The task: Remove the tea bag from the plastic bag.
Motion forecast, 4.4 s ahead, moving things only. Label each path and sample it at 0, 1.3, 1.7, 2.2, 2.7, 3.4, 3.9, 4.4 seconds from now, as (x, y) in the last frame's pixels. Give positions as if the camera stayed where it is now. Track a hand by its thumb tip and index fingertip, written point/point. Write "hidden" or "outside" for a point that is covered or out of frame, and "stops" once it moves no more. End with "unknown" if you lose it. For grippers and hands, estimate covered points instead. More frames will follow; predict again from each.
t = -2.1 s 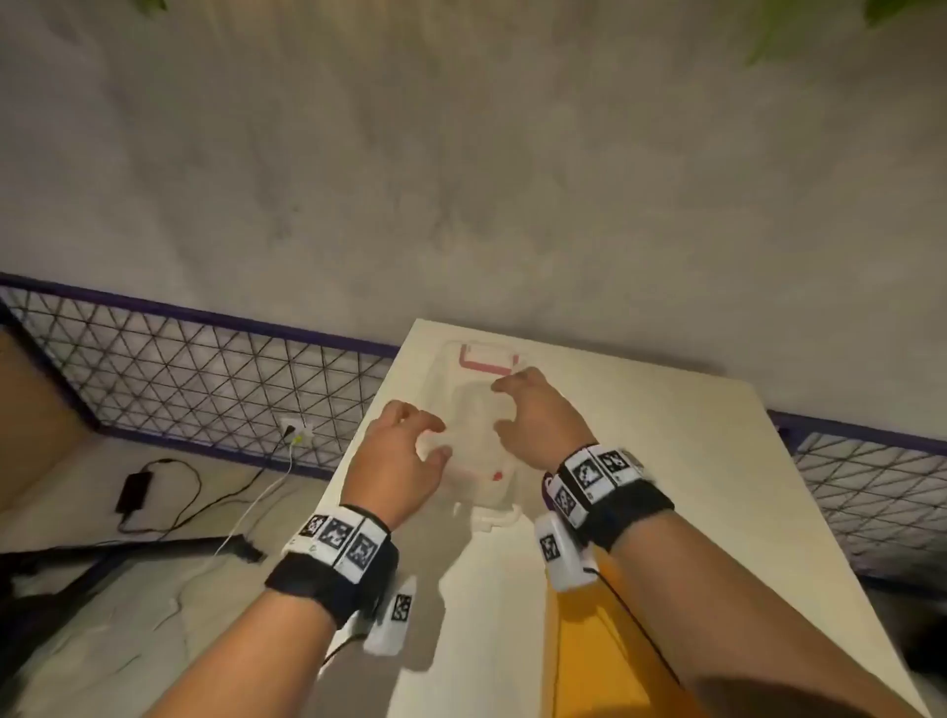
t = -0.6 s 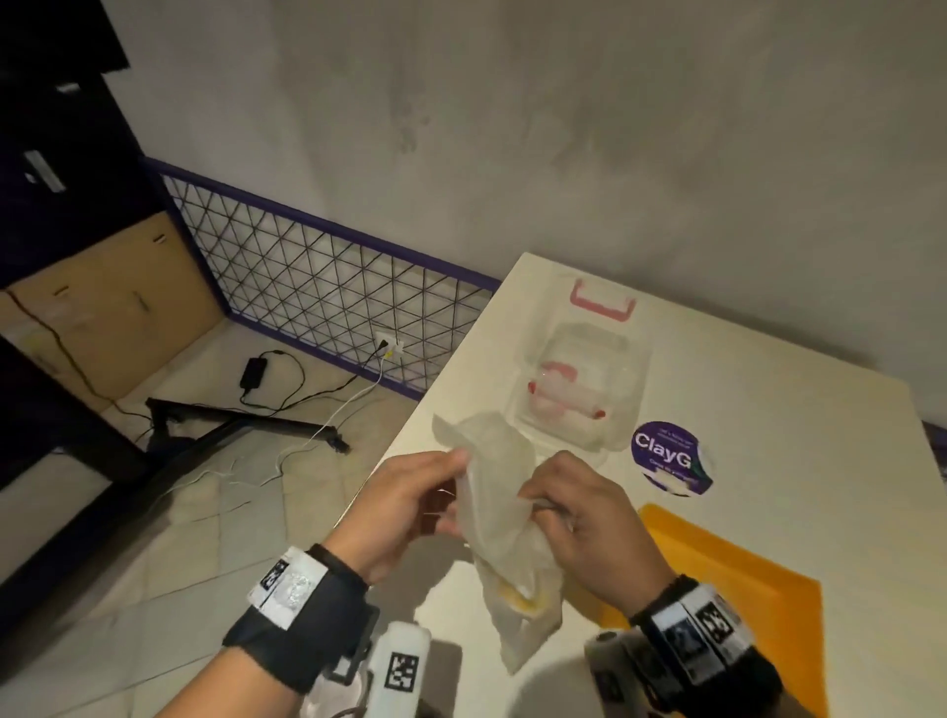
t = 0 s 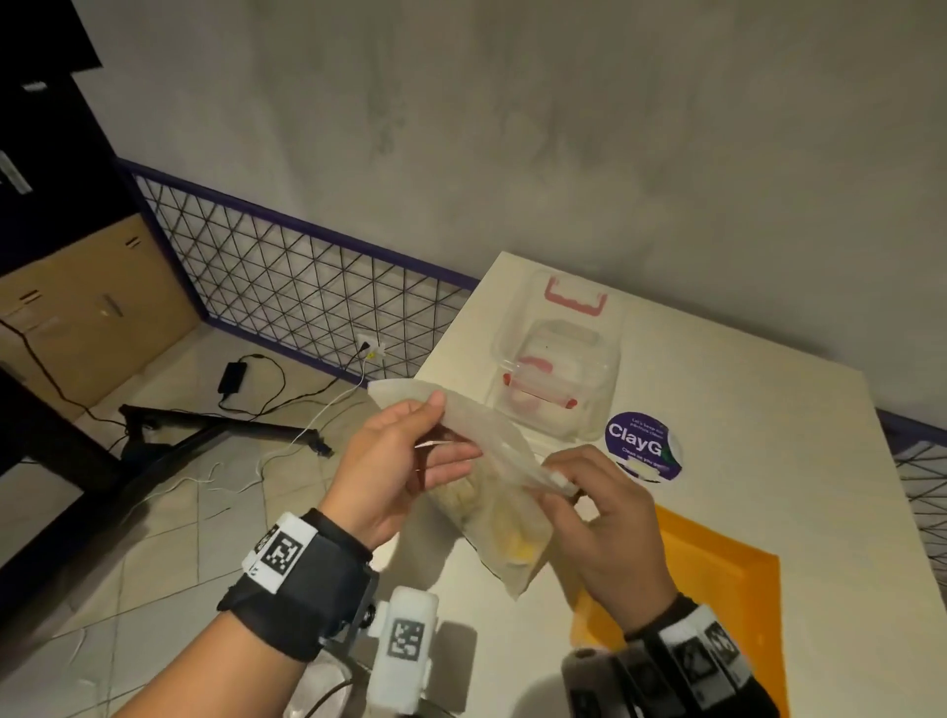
translucent plastic bag: (485, 489) (519, 503) (522, 479) (523, 475) (514, 464) (504, 469) (515, 476) (512, 473)
left hand: (442, 395)/(446, 416) (533, 416)/(533, 410) (464, 377)/(463, 371) (420, 372)/(417, 371) (468, 367)/(445, 396) (465, 406)/(431, 416) (428, 401)/(422, 390) (402, 383)/(407, 387)
right hand: (538, 489)/(539, 491) (605, 449)/(604, 454) (638, 441)/(635, 442) (665, 428)/(661, 428) (609, 391)/(607, 408) (595, 389)/(603, 396) (629, 399)/(630, 396) (638, 402)/(634, 397)

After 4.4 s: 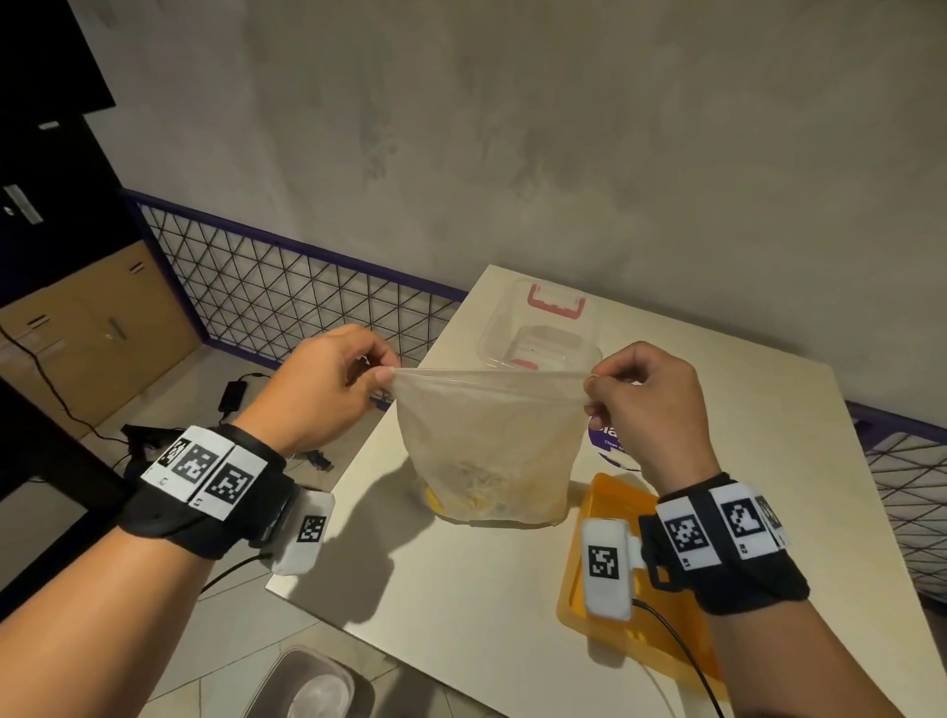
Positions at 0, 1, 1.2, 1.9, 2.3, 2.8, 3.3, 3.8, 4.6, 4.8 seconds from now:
translucent plastic bag: (491, 447) (502, 472) (502, 469) (484, 487) (490, 506) (477, 501) (486, 516) (479, 526) stops
left hand: (393, 371)/(396, 374) (451, 415)/(461, 411) (441, 418)/(457, 415) (445, 466)/(459, 459) (474, 484)/(467, 501) (459, 469)/(433, 461) (465, 523)/(477, 486) (484, 538)/(503, 504) (491, 528)/(502, 510) (495, 517)/(504, 502)
right hand: (599, 382)/(595, 377) (530, 446)/(537, 454) (545, 449)/(540, 458) (511, 475)/(522, 485) (526, 468)/(516, 480) (518, 468)/(528, 476) (525, 509)/(480, 498) (519, 508)/(473, 475) (517, 518)/(481, 486) (521, 506)/(489, 476)

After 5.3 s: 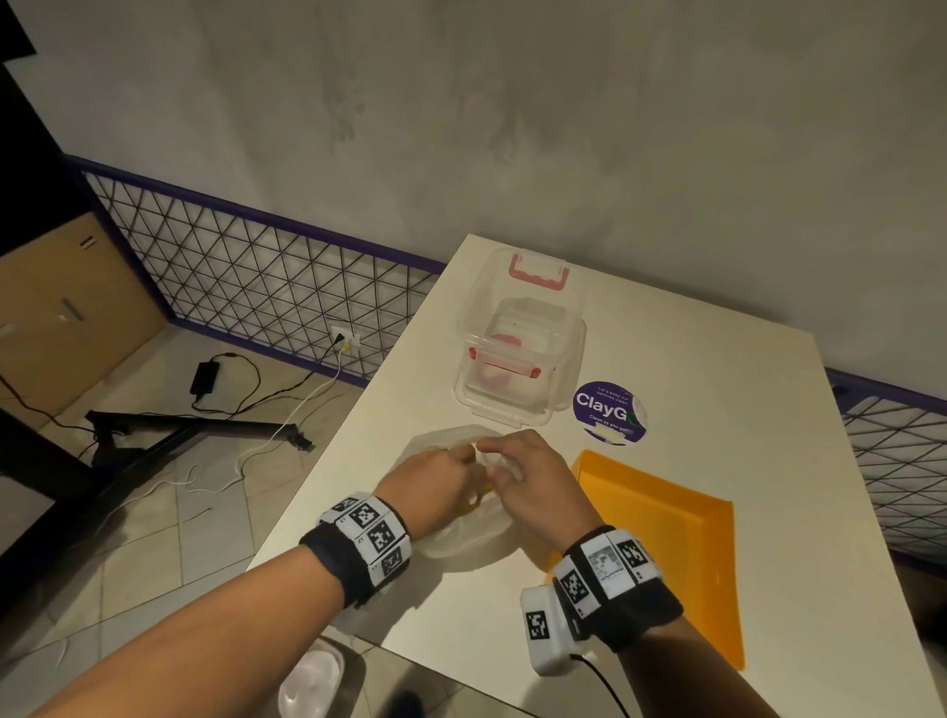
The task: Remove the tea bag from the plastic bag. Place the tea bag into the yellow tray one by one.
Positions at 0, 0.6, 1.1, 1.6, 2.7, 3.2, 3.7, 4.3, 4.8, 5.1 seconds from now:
translucent plastic bag: (462, 506) (485, 466) stops
bunch of tea bags: hidden (437, 424) (465, 447) (463, 456) (550, 559) (560, 579) (557, 580) (546, 565) (550, 548) (548, 538)
tea bag with yellow tag: hidden hidden hidden (520, 450) (602, 490) (589, 479) (585, 477) (586, 479) (588, 486) (588, 486)
left hand: (468, 493)/(480, 487) (453, 419)/(455, 397) (492, 445)/(497, 414) (493, 445)/(498, 424) (574, 566)/(584, 554) (584, 583)/(593, 574) (580, 582)/(589, 575) (571, 565)/(577, 549) (577, 542)/(571, 522) (575, 526)/(567, 504)
right hand: (495, 466)/(474, 444) (508, 433)/(509, 394) (509, 455)/(507, 415) (531, 441)/(520, 425) (635, 474)/(617, 477) (610, 467)/(604, 466) (609, 451)/(605, 450) (613, 461)/(613, 450) (601, 490)/(604, 483) (585, 532)/(578, 512)

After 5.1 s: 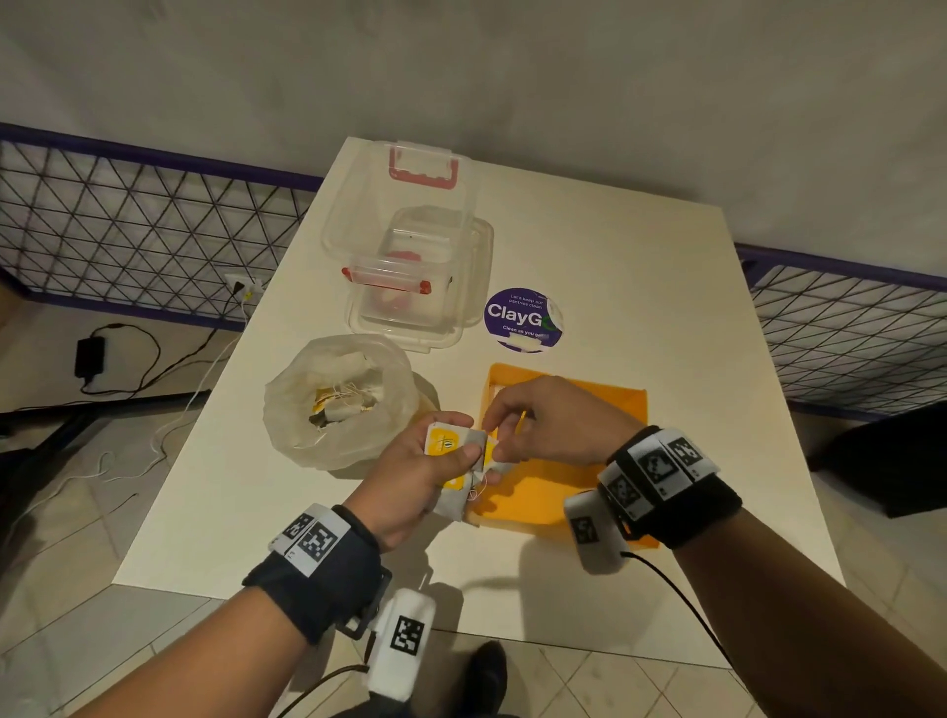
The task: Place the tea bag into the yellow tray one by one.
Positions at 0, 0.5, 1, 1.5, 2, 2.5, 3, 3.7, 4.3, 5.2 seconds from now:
tea bag with yellow tag: (493, 447) (489, 443) (542, 395) (537, 405) (507, 435) (513, 423) (504, 419) (503, 414) (509, 389) (499, 398)
left hand: (479, 447)/(474, 425) (467, 432)/(477, 418) (460, 441)/(475, 429) (459, 442)/(472, 431) (458, 437)/(471, 428) stops
right hand: (494, 450)/(485, 431) (486, 443)/(485, 430) (540, 392)/(544, 387) (541, 400)/(547, 394) (511, 428)/(516, 422) (524, 423)/(528, 416) (512, 426)/(518, 416) (508, 422)/(516, 412) (511, 397)/(514, 384) (510, 385)/(503, 388)

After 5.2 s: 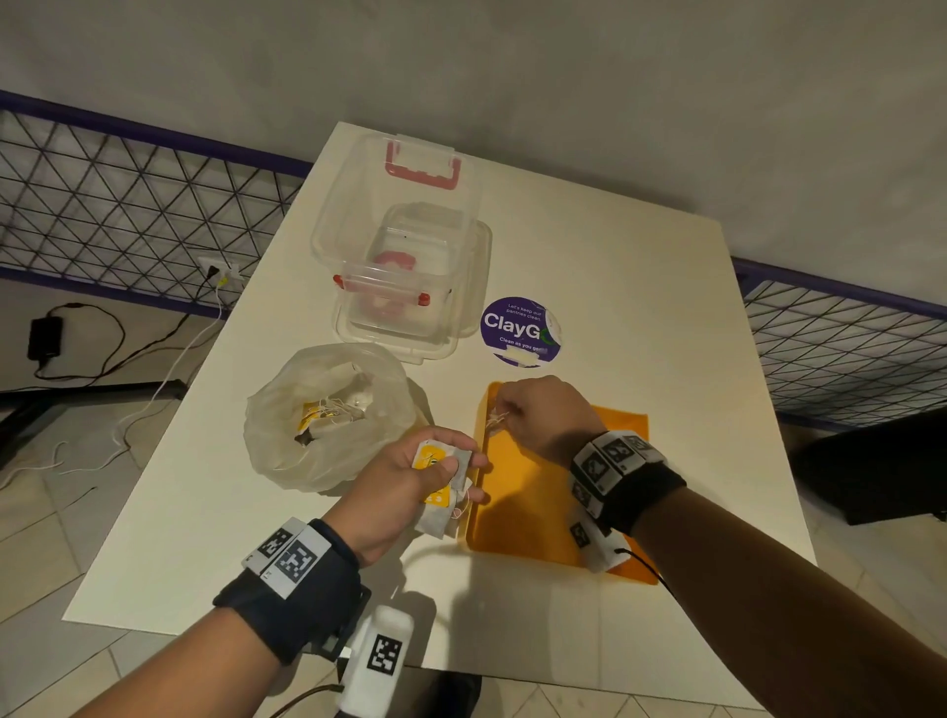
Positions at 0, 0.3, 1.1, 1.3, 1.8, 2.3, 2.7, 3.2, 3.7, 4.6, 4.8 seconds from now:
bunch of tea bags: (441, 481) (438, 481) (446, 483) (446, 483) (439, 484) (438, 485) (453, 499) (437, 493) (437, 500) (429, 505) (433, 515)
tea bag with yellow tag: hidden hidden hidden hidden hidden hidden (452, 455) (520, 385) (501, 451) (498, 425) (498, 426)
left hand: (457, 459)/(474, 450) (456, 459)/(471, 450) (460, 460)/(477, 450) (461, 459)/(478, 449) (454, 462)/(470, 450) (456, 462)/(471, 447) (470, 499)/(494, 430) (449, 502)/(470, 462) (448, 505)/(471, 470) (442, 513)/(464, 464) (450, 516)/(469, 448)
right hand: (508, 406)/(500, 408) (518, 417)/(507, 418) (527, 412)/(529, 413) (515, 408)/(514, 412) (501, 415)/(518, 437) (505, 413)/(520, 437) (456, 460)/(436, 435) (525, 384)/(530, 383) (520, 437)/(514, 444) (499, 397)/(509, 397) (452, 463)/(461, 466)

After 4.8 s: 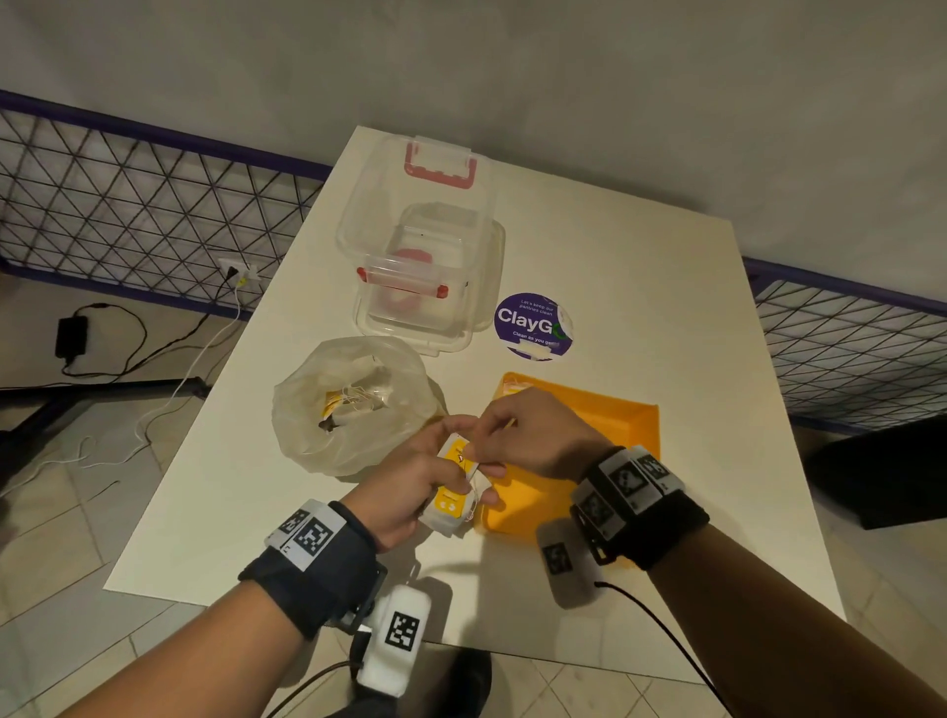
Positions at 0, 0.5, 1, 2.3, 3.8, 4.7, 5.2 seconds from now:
bunch of tea bags: (451, 494) (447, 500) (433, 515) (428, 523) (456, 485) (456, 475) (458, 476)
tea bag with yellow tag: (460, 454) (479, 422) (539, 390) (514, 454) hidden (511, 425) (511, 425)
tea bag with yellow tag: hidden hidden hidden hidden (464, 459) (545, 409) (514, 458)
left hand: (468, 494)/(486, 433) (480, 473)/(497, 446) (466, 477)/(482, 462) (462, 485)/(475, 469) (460, 417)/(493, 437) (460, 488)/(478, 451) (470, 485)/(477, 454)
right hand: (470, 446)/(478, 450) (491, 407)/(493, 407) (555, 372)/(552, 379) (521, 434)/(521, 434) (463, 455)/(464, 447) (558, 388)/(557, 396) (520, 447)/(523, 447)

